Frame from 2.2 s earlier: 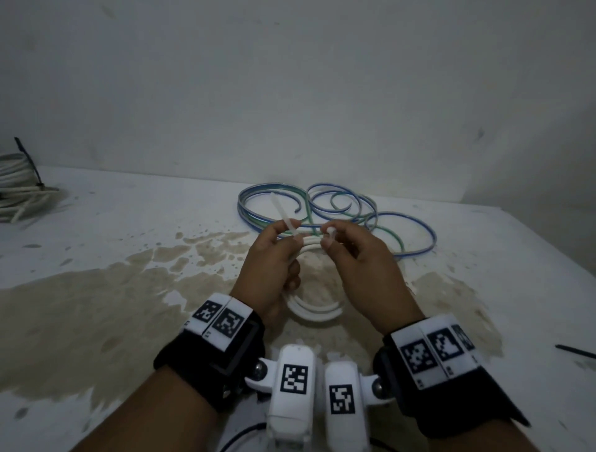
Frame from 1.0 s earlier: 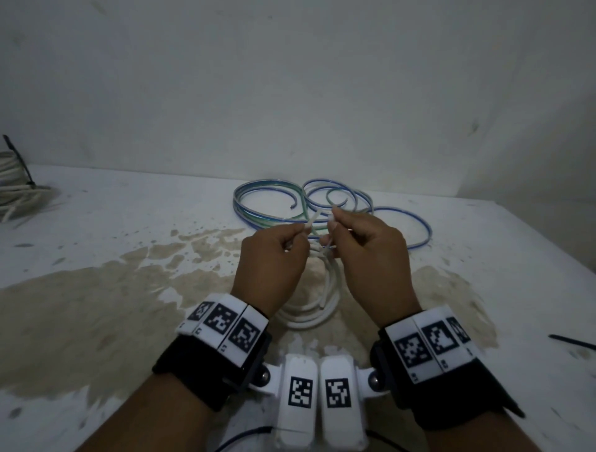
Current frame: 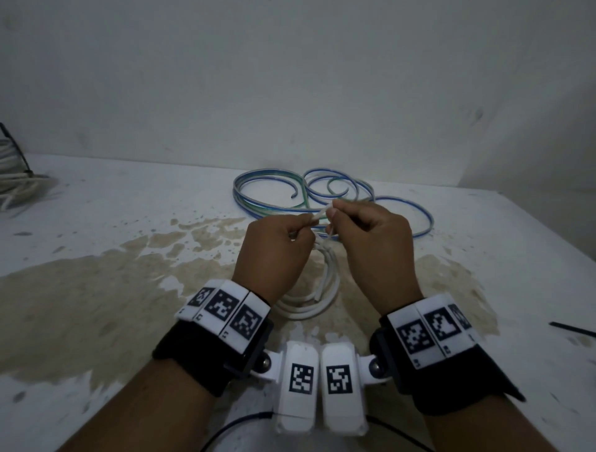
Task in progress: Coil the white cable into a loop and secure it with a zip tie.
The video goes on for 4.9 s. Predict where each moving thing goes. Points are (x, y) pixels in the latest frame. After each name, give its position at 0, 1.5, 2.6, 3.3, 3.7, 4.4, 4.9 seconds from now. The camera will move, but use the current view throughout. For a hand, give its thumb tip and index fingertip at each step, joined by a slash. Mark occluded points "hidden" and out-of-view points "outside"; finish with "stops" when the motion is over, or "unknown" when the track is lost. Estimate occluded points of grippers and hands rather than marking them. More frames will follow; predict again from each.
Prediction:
white cable coil: (307, 280) (319, 279) (322, 273) (331, 272) (330, 276) (327, 284) (327, 281)
white zip tie: (321, 215) (339, 222) (343, 214) (348, 212) (348, 211) (341, 209) (334, 220)
left hand: (303, 223)/(315, 213) (322, 227)/(331, 241) (316, 222)/(329, 231) (315, 219)/(326, 230) (317, 224)/(317, 241) (324, 230)/(325, 233) (318, 232)/(321, 229)
right hand: (332, 207)/(327, 200) (329, 223)/(324, 231) (334, 210)/(329, 223) (337, 208)/(334, 223) (333, 214)/(343, 240) (331, 208)/(334, 221) (330, 224)/(325, 227)

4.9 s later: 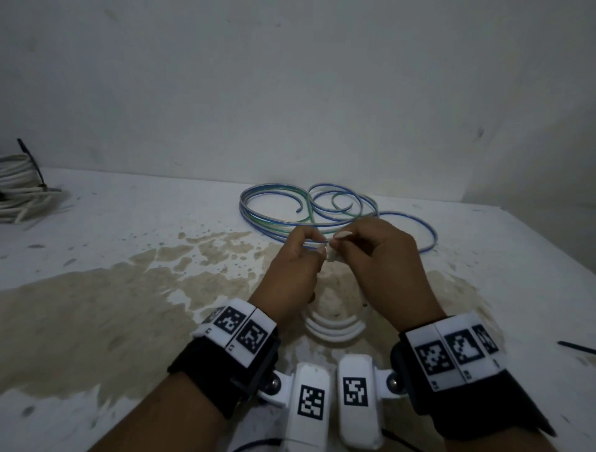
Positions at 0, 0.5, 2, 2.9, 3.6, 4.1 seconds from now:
white cable coil: (333, 296) (335, 296) (175, 307) outside outside outside
white zip tie: (341, 236) (349, 217) (218, 224) outside outside outside
left hand: (324, 247)/(327, 245) (333, 239)/(336, 238) (195, 264)/(203, 291) outside outside outside
right hand: (336, 240)/(332, 243) (343, 221)/(340, 226) (241, 242)/(233, 264) outside outside outside

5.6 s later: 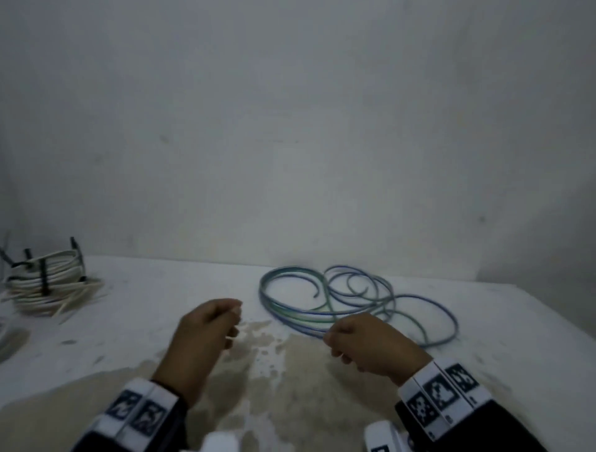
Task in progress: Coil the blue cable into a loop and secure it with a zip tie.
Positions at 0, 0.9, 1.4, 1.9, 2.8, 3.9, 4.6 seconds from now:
blue cable: (359, 306) (348, 305) (348, 272) (355, 275) (316, 305) (292, 336) (346, 335)
left hand: (241, 313)/(248, 311) (291, 332)/(270, 313) (273, 304)/(267, 318) (243, 285)/(229, 318) (262, 280)/(280, 273) (252, 269)/(262, 283) (306, 298)/(325, 305)
right hand: (326, 331)/(338, 354) (370, 296)/(367, 304) (395, 217)/(393, 220) (445, 213)/(452, 220) (367, 300)/(366, 307) (320, 368)/(333, 383) (362, 313)/(353, 312)

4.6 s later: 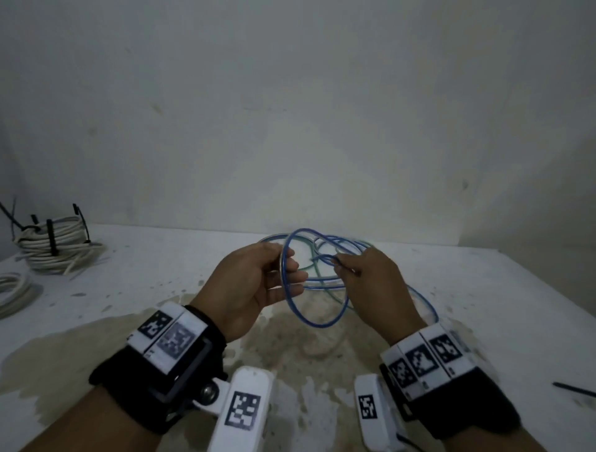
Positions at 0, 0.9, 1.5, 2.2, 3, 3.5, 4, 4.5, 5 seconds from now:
blue cable: (319, 278) (340, 301) (346, 312) (325, 294) (324, 289) (326, 288) (309, 271) (321, 263) (422, 193)
left hand: (281, 244)/(298, 250) (335, 291)/(333, 281) (336, 308)/(339, 298) (321, 289)/(324, 284) (317, 279)/(318, 287) (321, 273)/(324, 279) (300, 255)/(305, 257) (297, 208)/(305, 206) (302, 249)/(327, 255)
right hand: (336, 262)/(329, 262) (332, 281)/(319, 279) (336, 300)/(343, 279) (332, 278)/(324, 287) (320, 289)/(309, 289) (326, 280)/(304, 282) (310, 279)/(292, 280) (341, 233)/(319, 246) (471, 147)/(433, 153)

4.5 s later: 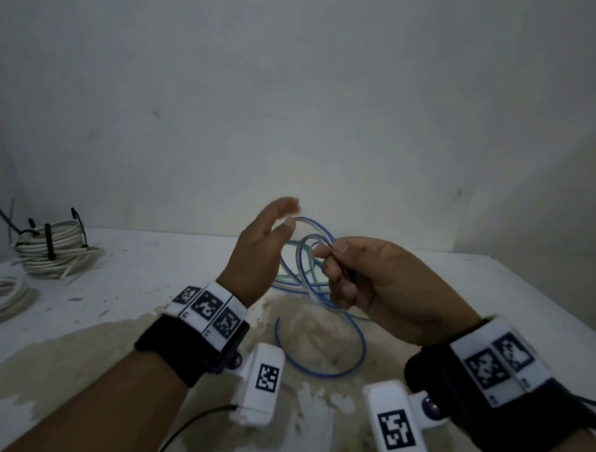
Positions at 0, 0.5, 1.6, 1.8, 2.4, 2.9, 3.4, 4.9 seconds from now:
blue cable: (319, 270) (417, 204) (397, 260) (387, 276) (341, 272) (324, 283) (318, 283) (317, 284)
left hand: (296, 216)/(304, 214) (300, 256)/(325, 261) (313, 299)/(306, 300) (296, 273)/(300, 276) (310, 262)/(310, 282) (326, 287)/(326, 292) (328, 285)/(324, 293) (320, 253)/(318, 271)
right hand: (338, 242)/(317, 254) (462, 162)/(427, 165) (408, 242)/(391, 238) (399, 256)/(386, 253) (368, 257)/(368, 252) (332, 260)/(325, 263) (317, 270)/(304, 280) (326, 269)/(313, 290)

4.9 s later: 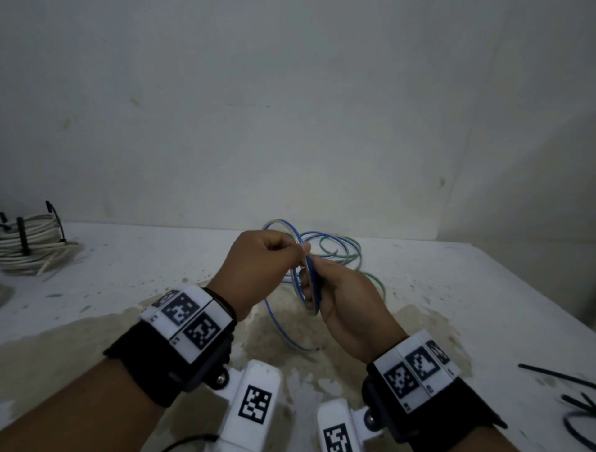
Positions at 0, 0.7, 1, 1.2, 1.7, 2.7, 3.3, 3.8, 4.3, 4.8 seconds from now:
blue cable: (304, 272) (309, 278) (327, 240) (325, 238) (300, 239) (294, 277) (292, 306) (332, 288) (364, 295) (403, 315)
left hand: (306, 241)/(305, 259) (300, 224)/(292, 227) (297, 200)/(314, 222) (301, 203)/(321, 219) (273, 208)/(291, 217) (267, 245)/(286, 257) (290, 261)/(293, 280) (288, 256)/(285, 287) (336, 258)/(359, 281) (376, 276)/(389, 294)
right hand: (312, 257)/(299, 278) (319, 253)/(317, 272) (342, 203)/(328, 203) (344, 201)/(329, 201) (323, 217)/(315, 224) (331, 261)/(320, 257) (313, 268)/(303, 249) (356, 256)/(346, 246) (397, 264)/(382, 257) (437, 292)/(423, 281)

